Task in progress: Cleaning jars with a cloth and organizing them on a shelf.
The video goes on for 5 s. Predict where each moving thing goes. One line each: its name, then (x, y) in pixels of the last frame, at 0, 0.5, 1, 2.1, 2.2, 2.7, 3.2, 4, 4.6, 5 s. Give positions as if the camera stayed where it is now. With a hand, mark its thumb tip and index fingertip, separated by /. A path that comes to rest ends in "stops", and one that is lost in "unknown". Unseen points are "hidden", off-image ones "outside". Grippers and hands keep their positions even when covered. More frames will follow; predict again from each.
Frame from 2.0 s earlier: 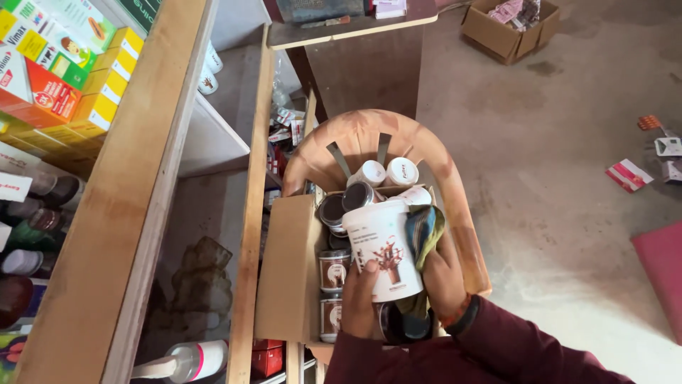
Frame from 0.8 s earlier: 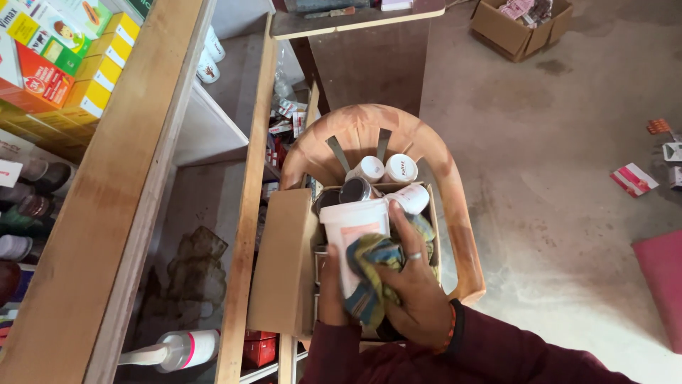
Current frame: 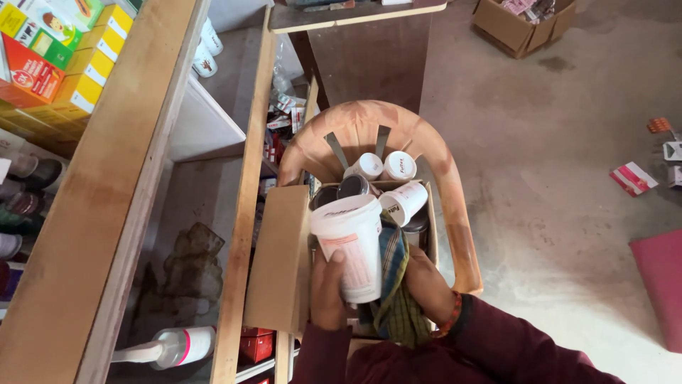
white Fultes tub: (352, 249) (353, 251) (365, 248) (385, 260) (387, 261) (369, 243) (390, 266) (372, 271) (359, 259) (371, 261)
green and blue striped cloth: (396, 284) (391, 259) (409, 275) (428, 304) (428, 305) (409, 280) (435, 314) (391, 268) (397, 280) (391, 242)
left hand: (338, 253)/(340, 225) (363, 260)/(348, 235) (373, 251)/(347, 235) (401, 285)/(354, 226) (400, 285)/(345, 224) (393, 261)/(350, 227) (412, 298)/(373, 236) (402, 300)/(356, 232) (380, 282)/(335, 234) (394, 284)/(356, 231)
right hand: (394, 250)/(373, 250) (391, 244)/(377, 241) (407, 238)/(387, 238) (410, 235)/(389, 235) (409, 238)/(391, 232) (414, 239)/(394, 238) (398, 255)/(384, 244) (383, 269)/(376, 255) (392, 276)/(389, 262) (387, 231)/(385, 220)

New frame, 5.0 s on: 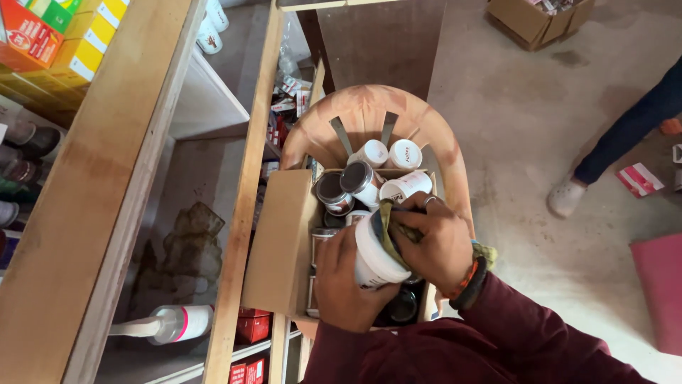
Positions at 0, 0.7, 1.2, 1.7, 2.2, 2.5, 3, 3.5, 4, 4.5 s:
white Fultes tub: (373, 256) (373, 254) (358, 256) (370, 260) (356, 257) (371, 256) (357, 254) (372, 263) (359, 251) (372, 256)
green and blue striped cloth: (394, 237) (398, 254) (413, 280) (398, 236) (442, 296) (468, 218) (391, 262) (404, 251) (403, 277) (406, 251)
left hand: (396, 280)/(359, 225) (397, 280)/(365, 230) (383, 278)/(351, 230) (392, 287)/(357, 234) (380, 277)/(347, 232) (391, 281)/(346, 232) (371, 274)/(342, 231) (398, 289)/(368, 234) (375, 274)/(351, 228) (391, 277)/(362, 229)
right hand: (391, 226)/(389, 214) (393, 244)/(388, 235) (407, 263)/(405, 256) (397, 236)/(391, 222) (415, 270)/(406, 275) (519, 175)/(480, 165) (397, 278)/(378, 241) (405, 252)/(399, 236) (409, 275)/(396, 259) (408, 249)/(402, 233)

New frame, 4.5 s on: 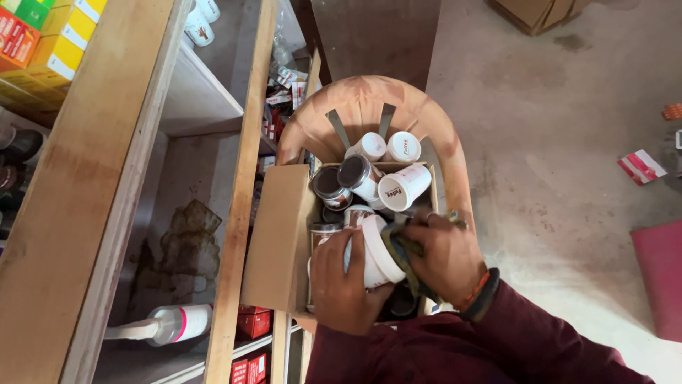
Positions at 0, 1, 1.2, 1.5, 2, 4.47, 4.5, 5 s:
white Fultes tub: (369, 256) (366, 253) (377, 263) (372, 254) (357, 246) outside outside outside
green and blue striped cloth: (403, 251) (404, 276) (402, 252) (404, 248) (431, 277) hidden hidden hidden
left hand: (388, 277)/(359, 228) (379, 283)/(355, 230) (398, 289)/(370, 231) (389, 282)/(360, 230) (377, 270)/(327, 219) unknown
right hand: (406, 248)/(399, 233) (402, 270)/(395, 258) (395, 239)/(393, 226) (402, 236)/(398, 224) (429, 241)/(424, 227) unknown

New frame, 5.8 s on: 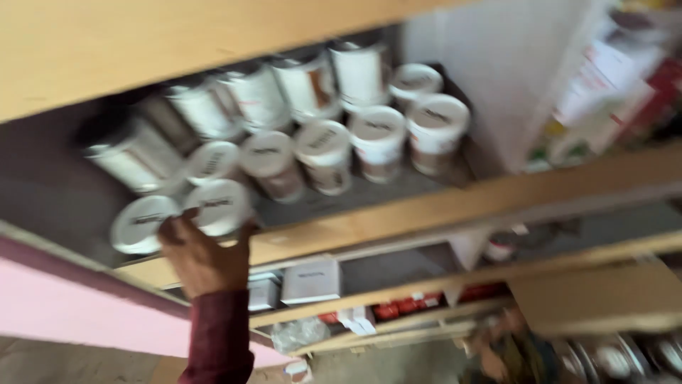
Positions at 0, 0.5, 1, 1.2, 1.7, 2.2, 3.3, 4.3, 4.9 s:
green and blue striped cloth: (517, 357) outside outside outside outside outside outside outside outside
left hand: (250, 224)/(193, 211) outside/(595, 339) outside outside outside outside outside outside outside
right hand: (484, 306)/(466, 305) outside/(649, 358) outside outside outside outside outside outside outside

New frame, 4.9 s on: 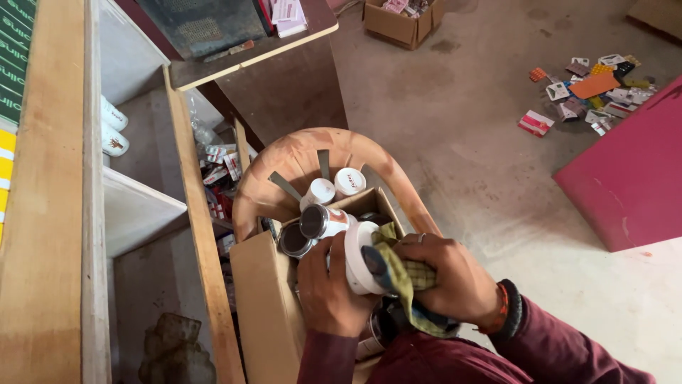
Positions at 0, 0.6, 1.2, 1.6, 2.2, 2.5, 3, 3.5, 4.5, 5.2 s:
green and blue striped cloth: (403, 275) (395, 262) (395, 256) (433, 235) (402, 236) (390, 252) (389, 236) (382, 256) (385, 250) (408, 255)
white Fultes tub: (357, 259) (355, 259) (360, 259) (343, 266) (364, 260) (345, 251) (354, 257) (343, 245) (345, 248) (360, 254)
left hand: (377, 284)/(344, 233) (379, 282)/(345, 233) (382, 283)/(344, 236) (369, 267)/(330, 237) (349, 253)/(337, 221) (321, 234)/(339, 229) (347, 248)/(337, 226) (336, 240)/(330, 228) (347, 242)/(329, 229) (329, 238)/(329, 230)
right hand: (405, 284)/(389, 253) (400, 269)/(393, 242) (398, 263)/(394, 232) (449, 230)/(431, 210) (379, 251)/(373, 220) (384, 263)/(386, 225) (378, 240)/(376, 220) (374, 267)/(379, 233) (377, 258)/(376, 232) (398, 253)/(391, 237)

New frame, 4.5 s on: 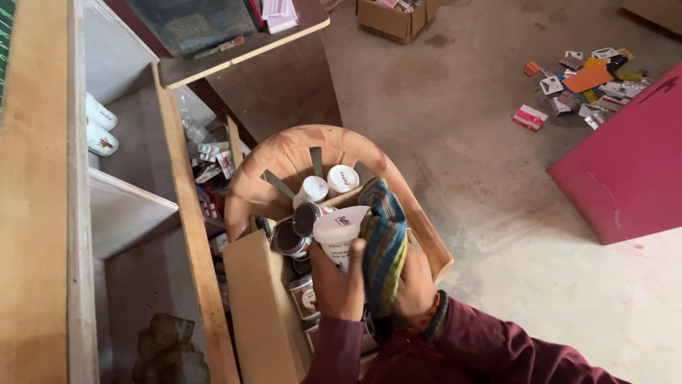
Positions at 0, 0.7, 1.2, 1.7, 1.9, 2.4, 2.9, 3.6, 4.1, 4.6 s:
green and blue striped cloth: (383, 245) (405, 251) (404, 250) (399, 250) (394, 251) (412, 254) (414, 252) (411, 247) (419, 248) (413, 253)
white Fultes tub: (343, 243) (359, 250) (359, 251) (350, 249) (349, 247) (364, 259) (369, 260) (366, 253) (366, 247) (368, 257)
left hand: (345, 237)/(327, 224) (327, 234)/(327, 226) (366, 240)/(342, 222) (321, 236)/(333, 229) (358, 250)/(330, 227) (343, 235)/(347, 234) (359, 244)/(357, 230) (389, 251)/(348, 227) (344, 240)/(339, 232) (358, 258)/(349, 228)
right hand: (374, 253)/(373, 228) (396, 249)/(389, 233) (396, 246)/(390, 231) (392, 251)/(389, 231) (383, 262)/(382, 241) (404, 245)/(399, 224) (401, 244)/(398, 217) (399, 253)/(402, 227) (414, 248)/(410, 228) (401, 242)/(390, 226)

